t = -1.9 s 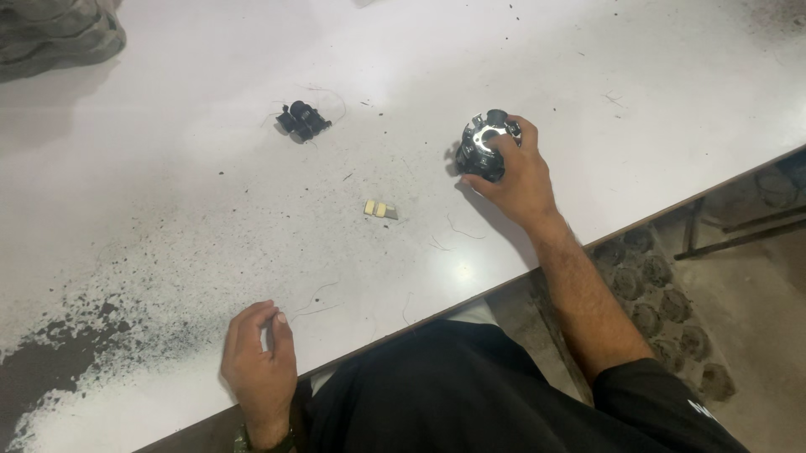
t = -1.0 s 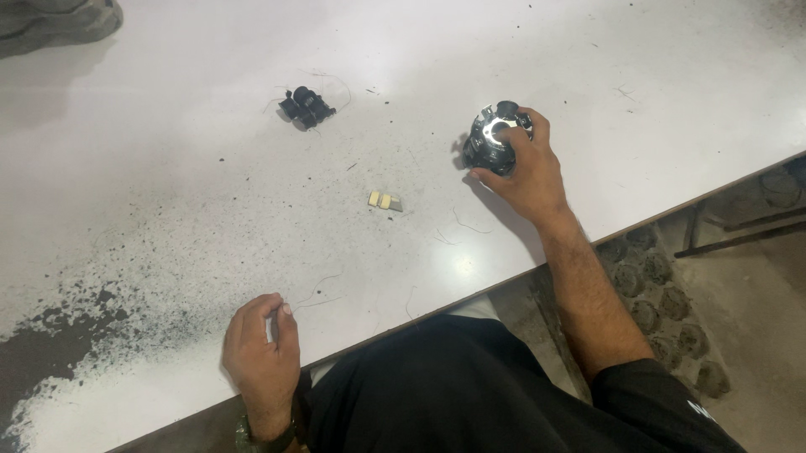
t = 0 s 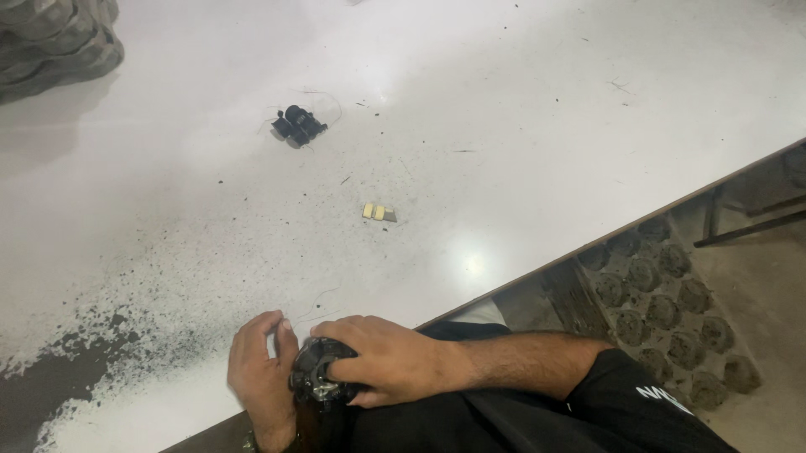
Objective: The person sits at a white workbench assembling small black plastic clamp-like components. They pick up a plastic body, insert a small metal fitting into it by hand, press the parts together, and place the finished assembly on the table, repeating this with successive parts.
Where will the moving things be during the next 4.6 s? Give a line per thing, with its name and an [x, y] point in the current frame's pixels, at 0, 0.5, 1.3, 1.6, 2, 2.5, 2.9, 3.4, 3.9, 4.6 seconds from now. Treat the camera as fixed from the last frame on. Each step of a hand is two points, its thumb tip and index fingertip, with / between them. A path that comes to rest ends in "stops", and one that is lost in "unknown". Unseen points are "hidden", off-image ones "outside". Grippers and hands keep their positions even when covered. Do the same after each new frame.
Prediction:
round black stator with metal centre ring: [324, 371] [331, 300] [441, 192] [450, 104] [444, 67] [429, 84] [435, 72] [438, 70] [436, 75] [441, 120]
left hand: [283, 323]/[276, 318] [285, 322]/[279, 316] [275, 319]/[270, 311] [256, 294]/[249, 287] [284, 223]/[280, 223] [283, 231]/[282, 232] [283, 231]/[281, 234] [283, 233]/[281, 236] [283, 233]/[283, 236] [277, 251]/[270, 246]
right hand: [354, 408]/[334, 376] [344, 351]/[337, 302] [439, 255]/[443, 213] [446, 188]/[448, 144] [442, 175]/[440, 128] [442, 176]/[436, 132] [441, 178]/[433, 135] [443, 178]/[435, 136] [443, 181]/[435, 138] [443, 178]/[447, 135]

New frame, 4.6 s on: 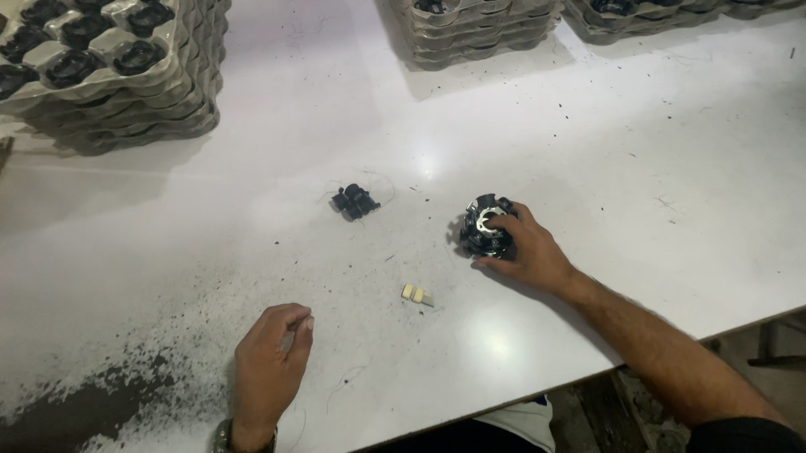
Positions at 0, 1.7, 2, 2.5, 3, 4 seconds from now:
round black stator with metal centre ring: [489, 226] outside outside hidden hidden hidden
small blade with yellow taped grip: [417, 294] [417, 294] [417, 294] [417, 294] [419, 293] [434, 290]
left hand: [309, 320]/[303, 312] [218, 394]/[212, 400] [231, 387]/[224, 393] [228, 424]/[221, 421] [363, 386]/[361, 371] [397, 185]/[375, 162]
right hand: [480, 265]/[489, 223] [679, 235]/[721, 219] [679, 236]/[702, 228] [679, 234]/[692, 230] [439, 297]/[441, 276] [427, 296]/[439, 286]

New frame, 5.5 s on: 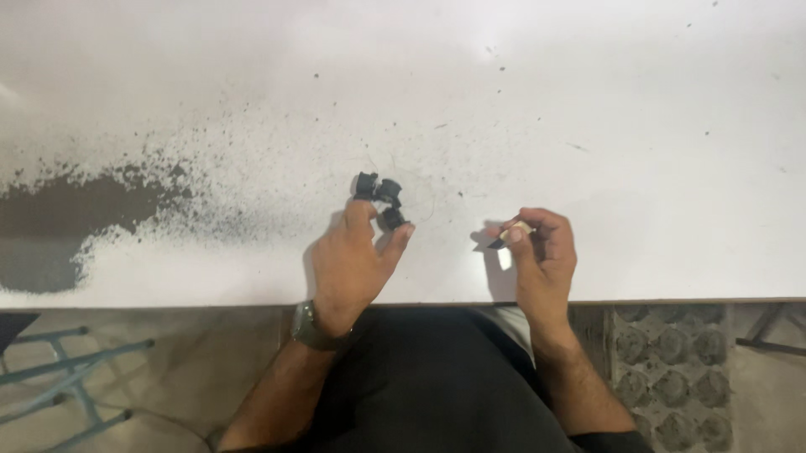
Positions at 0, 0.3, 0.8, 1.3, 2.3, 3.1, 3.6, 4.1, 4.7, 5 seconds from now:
small blade with yellow taped grip: [510, 235] [487, 236] [495, 231] [509, 230] [452, 220] [458, 238] [478, 235] [456, 281] [450, 280] [448, 279]
small black coil bobbin: [392, 219] [393, 215] [387, 235] [423, 252] [428, 247] [443, 252] [436, 254] [441, 255] stops
left hand: [409, 229]/[373, 215] [409, 222]/[387, 210] [389, 249]/[396, 220] [401, 258]/[419, 235] [413, 259]/[424, 239] [420, 273]/[421, 258] [424, 292]/[410, 264] [424, 273]/[422, 260] [428, 282]/[427, 266] [431, 284]/[430, 270]
right hand: [515, 232]/[521, 216] [498, 235]/[494, 220] [506, 243]/[503, 228] [516, 234]/[518, 225] [439, 276]/[443, 236] [442, 265]/[458, 249] [466, 255]/[471, 249] [449, 285]/[455, 279] stops

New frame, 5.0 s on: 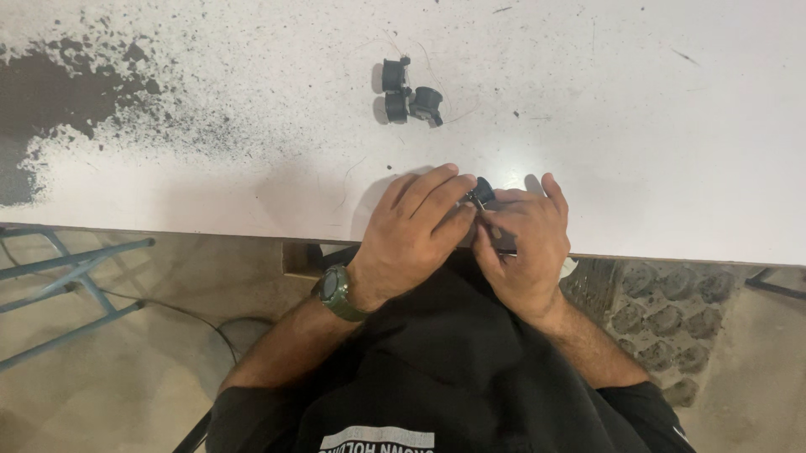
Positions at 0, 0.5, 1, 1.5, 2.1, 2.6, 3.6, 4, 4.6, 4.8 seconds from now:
small blade with yellow taped grip: [485, 214] [489, 222] [486, 212] [477, 204] [496, 166] [492, 177] [493, 181] [492, 179] [500, 220] [498, 221]
left hand: [468, 220]/[469, 204] [460, 209]/[457, 202] [460, 210]/[462, 198] [458, 205]/[456, 191] [450, 199]/[451, 185] [470, 207]/[467, 199] [453, 222]/[459, 209] [446, 204]/[446, 196] [466, 205]/[455, 200] [465, 204]/[454, 199]
right hand: [480, 221]/[490, 216] [481, 222]/[492, 218] [487, 223]/[495, 221] [487, 222]/[489, 218] [476, 212]/[488, 179] [469, 220]/[486, 190] [467, 222]/[485, 196] [465, 223]/[483, 191] [491, 220]/[507, 210] [489, 219]/[499, 211]

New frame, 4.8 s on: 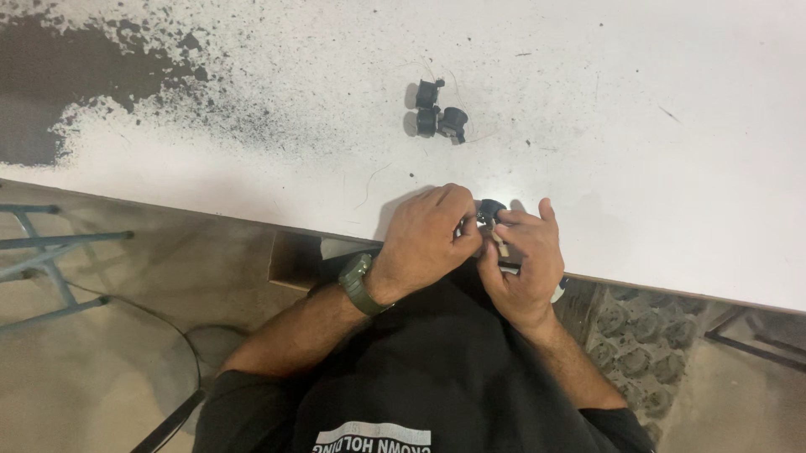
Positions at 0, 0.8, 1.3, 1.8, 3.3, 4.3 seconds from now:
small blade with yellow taped grip: [499, 239] [582, 196] [541, 201] [493, 189] [540, 216] [487, 236]
small black coil bobbin: [490, 213] [571, 161] [637, 125] stops
small black coil bobbin: [452, 122] [458, 135] [489, 204] [462, 211] [476, 210] [479, 211]
left hand: [472, 220]/[462, 214] [446, 151]/[462, 117] [480, 222]/[493, 192] [454, 231]/[459, 200] [459, 223]/[459, 210] [462, 221]/[460, 207]
right hand: [489, 238]/[501, 230] [574, 202]/[591, 186] [544, 225]/[541, 214] [468, 239]/[479, 202] [532, 232]/[566, 215] [477, 237]/[493, 227]

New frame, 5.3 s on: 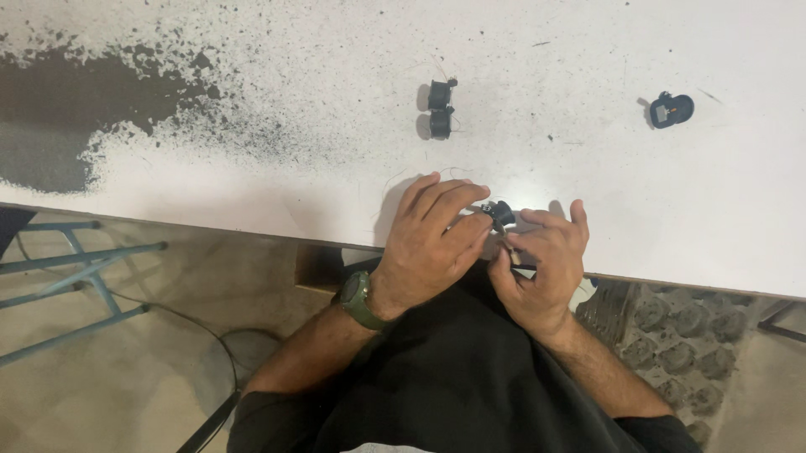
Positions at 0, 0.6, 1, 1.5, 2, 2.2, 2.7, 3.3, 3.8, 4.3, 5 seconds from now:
small blade with yellow taped grip: [509, 247] [505, 250] [510, 252] [502, 239] [514, 231] [538, 200] [518, 202] [517, 209] [519, 208] [514, 208] [516, 253]
small black coil bobbin: [500, 214] [498, 215] [497, 214] [496, 215] [493, 210] [496, 209] [497, 226] [494, 227] [495, 227] [494, 231] [502, 227]
left hand: [482, 232]/[485, 220] [490, 236]/[490, 222] [480, 229]/[477, 219] [479, 232]/[481, 217] [472, 220]/[467, 209] [480, 221]/[474, 200] [483, 229]/[481, 223] [478, 237]/[476, 234] [470, 234]/[469, 230] [481, 234]/[479, 226] [487, 237]/[477, 236]
right hand: [503, 244]/[512, 240] [496, 245]/[507, 240] [503, 248]/[513, 246] [501, 245]/[503, 244] [514, 249]/[507, 243] [507, 244]/[524, 216] [489, 243]/[506, 216] [485, 244]/[509, 222] [486, 246]/[508, 222] [485, 246]/[502, 223] [507, 258]/[521, 249]

